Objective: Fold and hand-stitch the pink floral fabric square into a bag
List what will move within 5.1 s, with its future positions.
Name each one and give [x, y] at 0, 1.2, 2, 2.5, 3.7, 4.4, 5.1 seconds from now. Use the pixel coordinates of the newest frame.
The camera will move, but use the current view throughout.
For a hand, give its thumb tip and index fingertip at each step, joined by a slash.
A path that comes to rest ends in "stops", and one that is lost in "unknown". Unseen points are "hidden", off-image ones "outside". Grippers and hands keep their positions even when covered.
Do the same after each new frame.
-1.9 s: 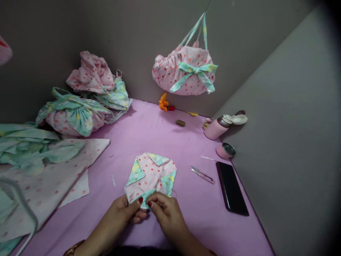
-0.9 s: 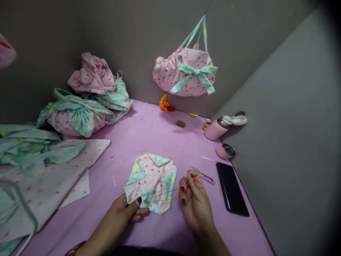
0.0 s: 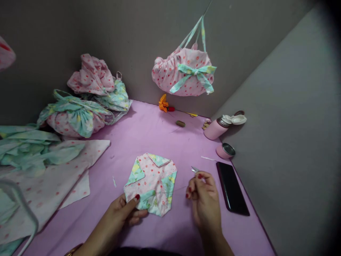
sewing needle with thread: [197, 174] [145, 205] [145, 203] [144, 204] hidden [208, 173] [140, 202]
left hand: [144, 196]/[140, 198] [143, 196]/[144, 201] [143, 196]/[144, 201] [143, 195]/[145, 202] [146, 200]/[143, 210] [142, 196]/[141, 196] [140, 196]/[140, 200]
right hand: [196, 176]/[198, 176] [151, 206]/[144, 212] [149, 206]/[143, 209] [147, 204]/[144, 211] [143, 202]/[139, 210] [207, 170]/[209, 176] [147, 205]/[137, 207]

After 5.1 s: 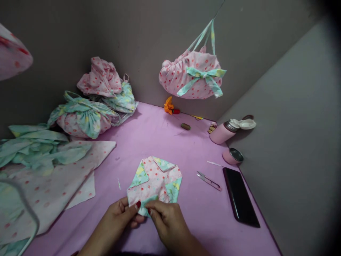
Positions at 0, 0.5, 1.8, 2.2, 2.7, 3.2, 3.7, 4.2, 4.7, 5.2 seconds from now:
sewing needle with thread: [145, 207] [146, 207] [146, 207] [155, 199] [168, 189] [204, 180] [142, 208] stops
left hand: [145, 201]/[145, 204] [145, 203]/[145, 208] [147, 204]/[147, 210] [149, 205]/[147, 215] [147, 205]/[146, 208] [142, 201]/[143, 201] [142, 203]/[141, 206] [142, 204]/[141, 205] [142, 204]/[142, 210] [141, 204]/[143, 208]
right hand: [152, 211]/[142, 212] [151, 211]/[142, 213] [150, 209]/[147, 209] [146, 208]/[141, 209] [170, 188]/[168, 193] [205, 180]/[206, 183] [148, 211]/[138, 214] [148, 209]/[140, 212] stops

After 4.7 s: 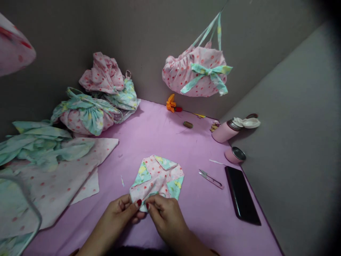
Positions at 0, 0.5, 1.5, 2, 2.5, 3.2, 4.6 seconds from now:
sewing needle with thread: [145, 204] [146, 204] [182, 183] [201, 172] [153, 196] [143, 205] hidden
left hand: [145, 201]/[145, 207] [144, 200]/[146, 204] [147, 203]/[145, 211] [146, 202]/[143, 210] [141, 202]/[141, 203] [140, 201]/[138, 207] [141, 205]/[140, 211]
right hand: [149, 204]/[143, 209] [151, 205]/[142, 207] [145, 205]/[140, 210] [203, 171]/[206, 174] [154, 196]/[153, 201] [148, 207]/[141, 211] [142, 208]/[136, 211]

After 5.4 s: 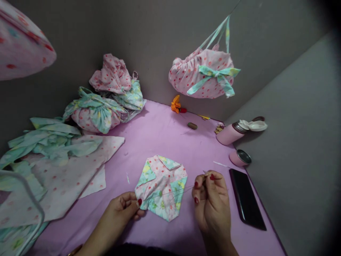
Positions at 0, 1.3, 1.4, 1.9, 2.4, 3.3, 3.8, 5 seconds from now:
pink and mint floral fabric square: [162, 186] [162, 183] [162, 183] [161, 182] [162, 182] [159, 186] [157, 186] [180, 175]
sewing needle with thread: [207, 174] [142, 203] [142, 203] [142, 202] [142, 199] [181, 162] [165, 162] hidden
left hand: [145, 199]/[143, 203] [140, 195]/[141, 196] [140, 196]/[141, 197] [141, 194]/[140, 197] [143, 198]/[141, 202] [141, 197]/[136, 202] [141, 195]/[136, 200] [162, 158]/[161, 155]
right hand: [208, 175]/[210, 177] [148, 204]/[141, 207] [148, 204]/[141, 208] [146, 203]/[141, 206] [146, 201]/[143, 200] [180, 162]/[181, 166] [169, 163]/[166, 158] [207, 155]/[202, 150]

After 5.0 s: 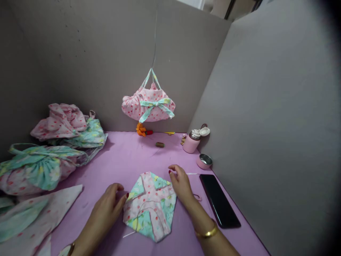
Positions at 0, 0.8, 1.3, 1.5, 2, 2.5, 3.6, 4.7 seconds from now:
sewing needle with thread: hidden hidden hidden [168, 201] [193, 198] [202, 197] [161, 235] [169, 231]
left hand: [127, 193]/[127, 190] [138, 189]/[141, 176] [122, 203]/[128, 195] [136, 217]/[144, 208] [159, 226]/[168, 214] [170, 219]/[170, 230] [157, 238]/[163, 245] [167, 226]/[167, 234]
right hand: [172, 172]/[168, 168] [162, 186]/[157, 177] [132, 237]/[130, 243] [169, 200]/[169, 205] [193, 198]/[193, 204] [203, 196]/[203, 201] [169, 237]/[166, 245] [174, 229]/[170, 235]

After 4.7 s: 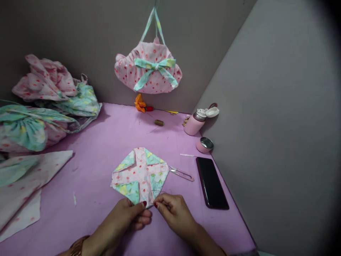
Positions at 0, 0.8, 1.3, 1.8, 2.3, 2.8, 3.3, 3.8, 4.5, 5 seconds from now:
sewing needle with thread: [153, 204] [152, 204] [149, 204] [150, 204] [151, 204] [149, 204] [151, 201] [155, 197] [174, 183] [146, 211]
left hand: [151, 200]/[150, 206] [152, 202]/[151, 209] [151, 201]/[151, 209] [150, 200]/[149, 208] [151, 201]/[148, 212] [150, 201]/[149, 211] [149, 204]/[147, 213] [148, 206]/[147, 213] [145, 203]/[143, 213] [144, 204]/[143, 213]
right hand: [158, 203]/[153, 207] [156, 203]/[152, 208] [155, 203]/[153, 209] [154, 202]/[151, 208] [153, 202]/[148, 207] [151, 202]/[150, 206] [147, 205]/[141, 208] [157, 196]/[153, 201] [176, 182]/[174, 184] [152, 211]/[144, 213]

